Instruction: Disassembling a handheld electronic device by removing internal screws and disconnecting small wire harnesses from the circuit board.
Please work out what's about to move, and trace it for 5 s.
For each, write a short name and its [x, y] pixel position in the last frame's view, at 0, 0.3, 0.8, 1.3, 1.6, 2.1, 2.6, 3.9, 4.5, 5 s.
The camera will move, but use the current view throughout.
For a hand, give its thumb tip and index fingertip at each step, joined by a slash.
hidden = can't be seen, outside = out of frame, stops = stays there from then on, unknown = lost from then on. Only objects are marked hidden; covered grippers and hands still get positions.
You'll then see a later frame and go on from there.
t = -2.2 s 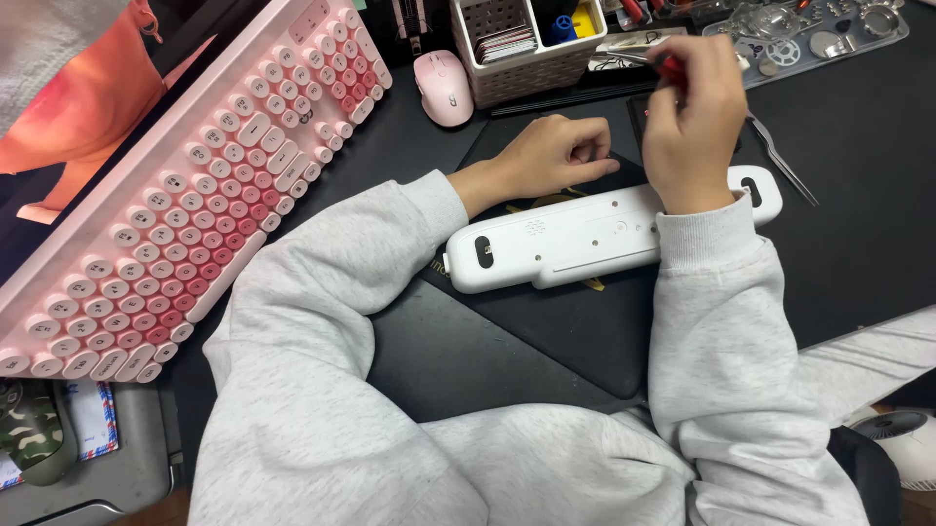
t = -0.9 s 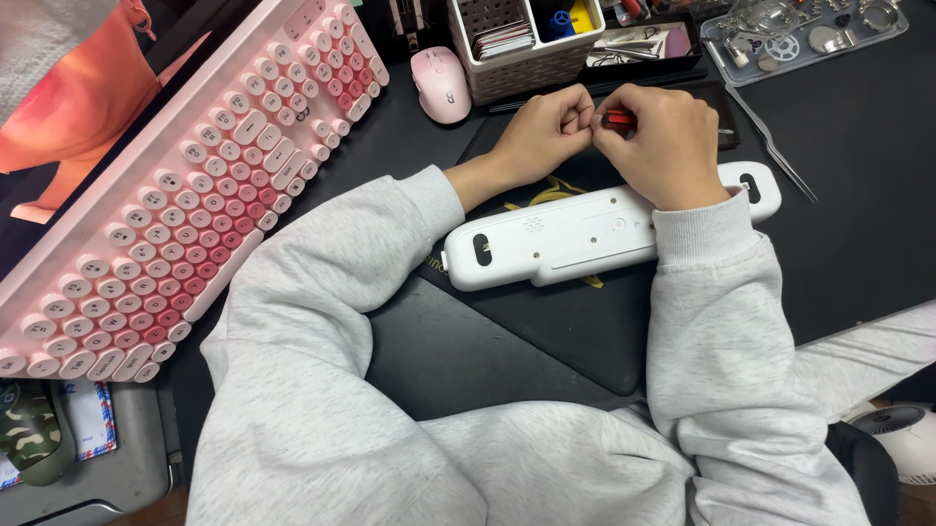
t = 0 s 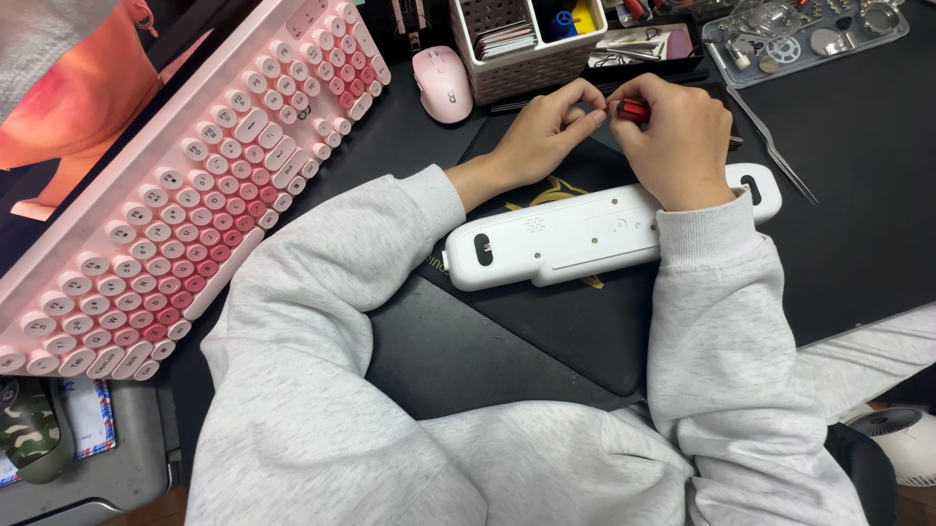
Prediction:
red-handled screwdriver: [633, 108] [633, 110] [636, 110] [643, 117] [705, 95] [706, 118] [694, 126] stops
left hand: [603, 116]/[600, 118] [602, 118]/[599, 119] [601, 115]/[597, 120] [600, 115]/[597, 126] [601, 120]/[602, 130] [603, 123]/[603, 134] stops
right hand: [623, 111]/[616, 105] [620, 108]/[615, 104] [613, 109]/[613, 106] [613, 114]/[617, 115] [681, 83]/[684, 87] [679, 132]/[678, 125] [675, 143]/[660, 138] [672, 142]/[659, 140] [661, 146]/[664, 139] [671, 136]/[668, 139]

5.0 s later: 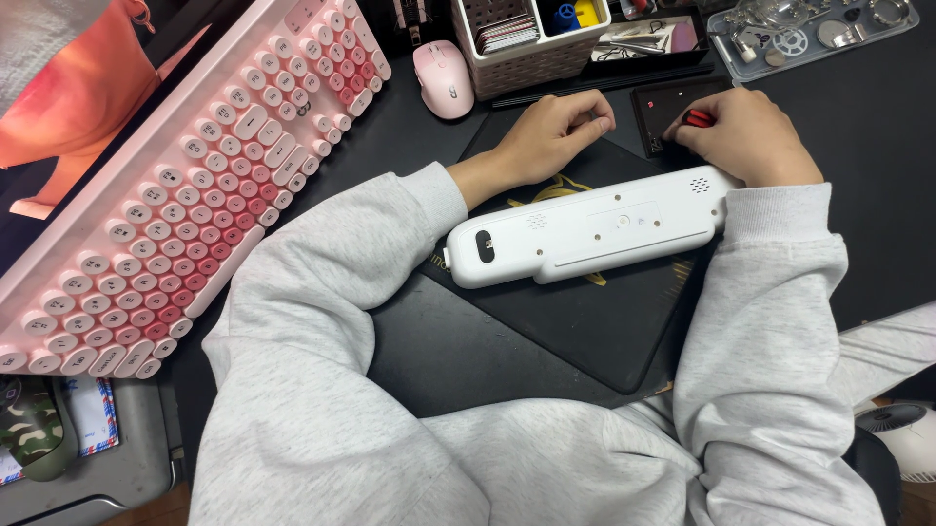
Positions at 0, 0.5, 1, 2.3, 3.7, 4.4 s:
red-handled screwdriver: [699, 118] [698, 119] [703, 116] [613, 110] [523, 150] [523, 150]
white plastic device cover: [605, 226] [605, 226] [605, 226] [605, 226] [605, 227] [587, 213]
left hand: [606, 123]/[608, 133] [605, 124]/[607, 134] [606, 124]/[608, 134] [604, 109]/[595, 113] [595, 192]/[544, 159] [528, 268]/[555, 187]
right hand: [673, 130]/[670, 133] [685, 132]/[664, 142] [688, 129]/[670, 129] [625, 130]/[612, 84] [712, 87]/[700, 78] [726, 102]/[716, 102]

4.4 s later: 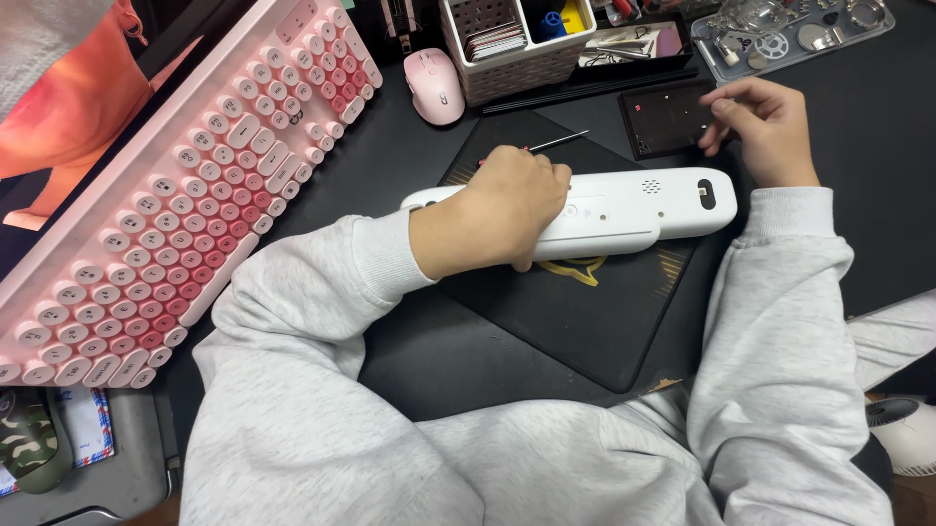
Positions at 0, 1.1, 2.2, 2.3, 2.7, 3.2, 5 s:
white plastic device cover: [579, 213] [570, 212] [579, 215] [582, 214] [583, 213] [587, 205] [591, 76]
left hand: [523, 269]/[548, 189] [546, 263]/[569, 180] [557, 256]/[576, 184] [560, 257]/[579, 182] [559, 257]/[580, 181] [563, 258]/[585, 171] [533, 107]/[547, 27]
right hand: [713, 103]/[703, 103] [734, 90]/[720, 88] [729, 90]/[716, 89] [729, 89]/[716, 91] [729, 90]/[715, 91] [731, 91]/[716, 91] [753, 72]/[772, 63]

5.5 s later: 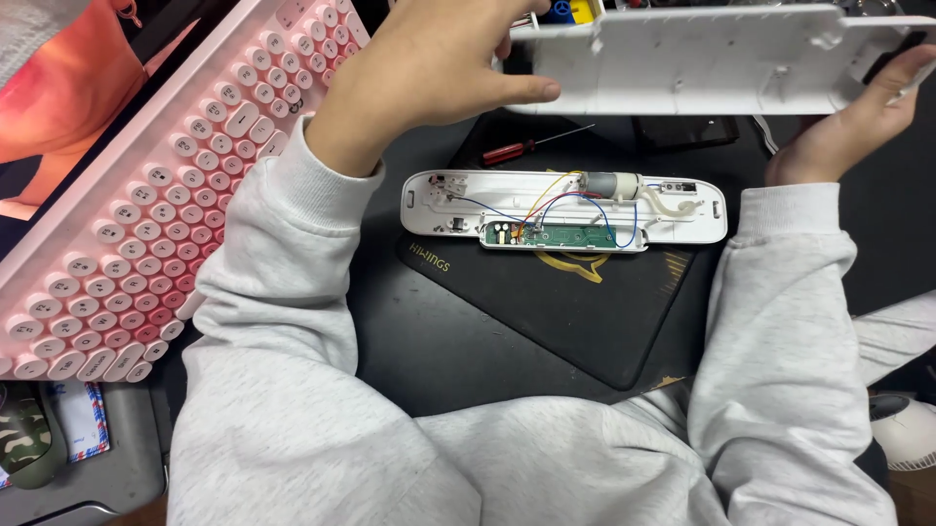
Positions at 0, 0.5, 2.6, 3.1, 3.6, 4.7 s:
red-handled screwdriver: [532, 143] [532, 143] [532, 143] [532, 143] [532, 143] [561, 132]
left hand: [550, 93]/[544, 13] [542, 37]/[528, 0] [573, 161]/[552, 102] [569, 177]/[550, 110] [549, 185]/[528, 125] [476, 211]/[474, 166]

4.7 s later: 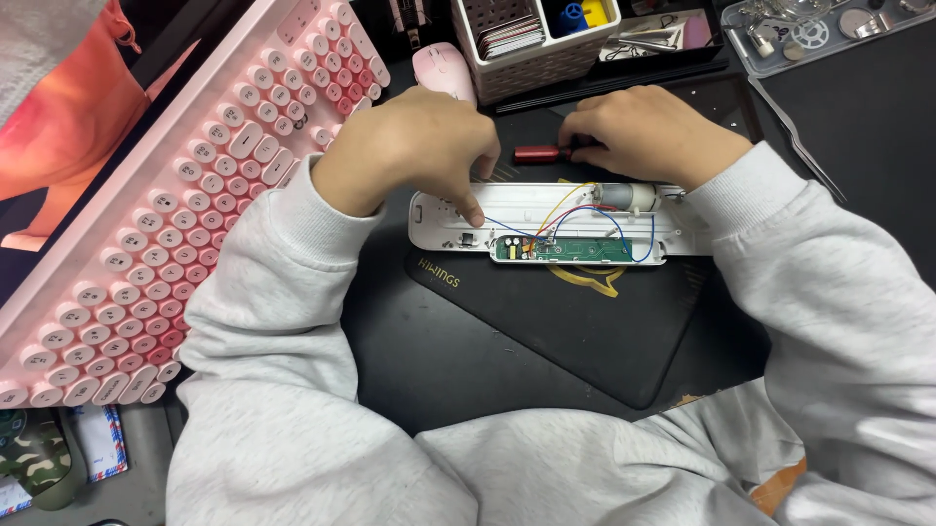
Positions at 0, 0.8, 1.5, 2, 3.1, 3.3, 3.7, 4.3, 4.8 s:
red-handled screwdriver: [560, 153] [617, 92] [653, 100] [627, 151] [607, 151] stops
white device body with circuit board: [576, 222] [577, 223] [663, 240] [659, 245] stops
left hand: [475, 228]/[473, 180] [454, 183]/[462, 191] [544, 198]/[553, 203] [522, 209]/[533, 199] [529, 228]/[534, 238] [530, 227]/[536, 237] [530, 234]/[535, 242] [532, 238]/[538, 246] [522, 240]/[529, 250]
right hand: [579, 156]/[569, 145] [589, 109]/[605, 70] [645, 90]/[713, 32] [643, 128]/[618, 122] [621, 147]/[605, 141] stops

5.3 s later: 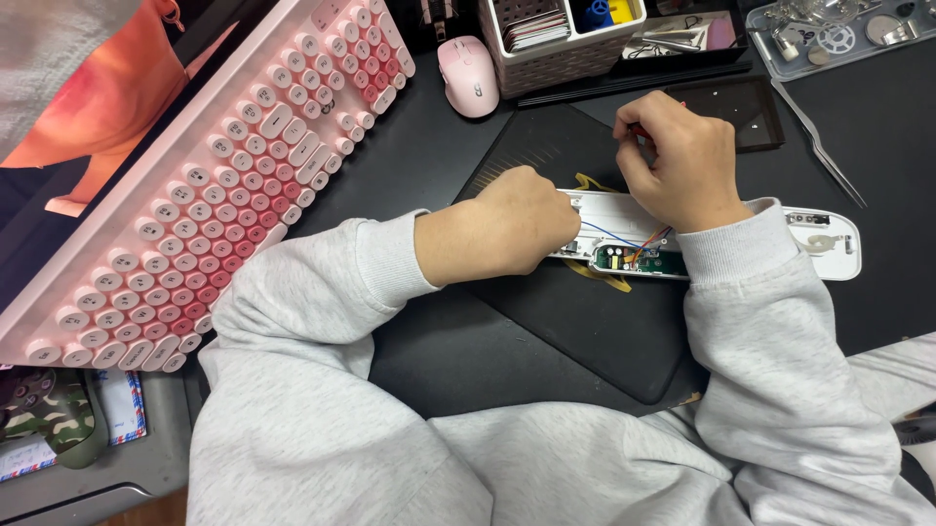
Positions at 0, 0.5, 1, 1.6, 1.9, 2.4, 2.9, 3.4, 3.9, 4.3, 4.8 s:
left hand: [532, 235]/[537, 241] [524, 229]/[531, 234] [527, 220]/[533, 234] [526, 210]/[534, 234] [527, 216]/[534, 233] [561, 231]/[549, 228] [560, 228]/[550, 227] [552, 228]/[549, 230] [550, 222]/[551, 228] [547, 228]/[551, 230] [553, 236]/[551, 234]

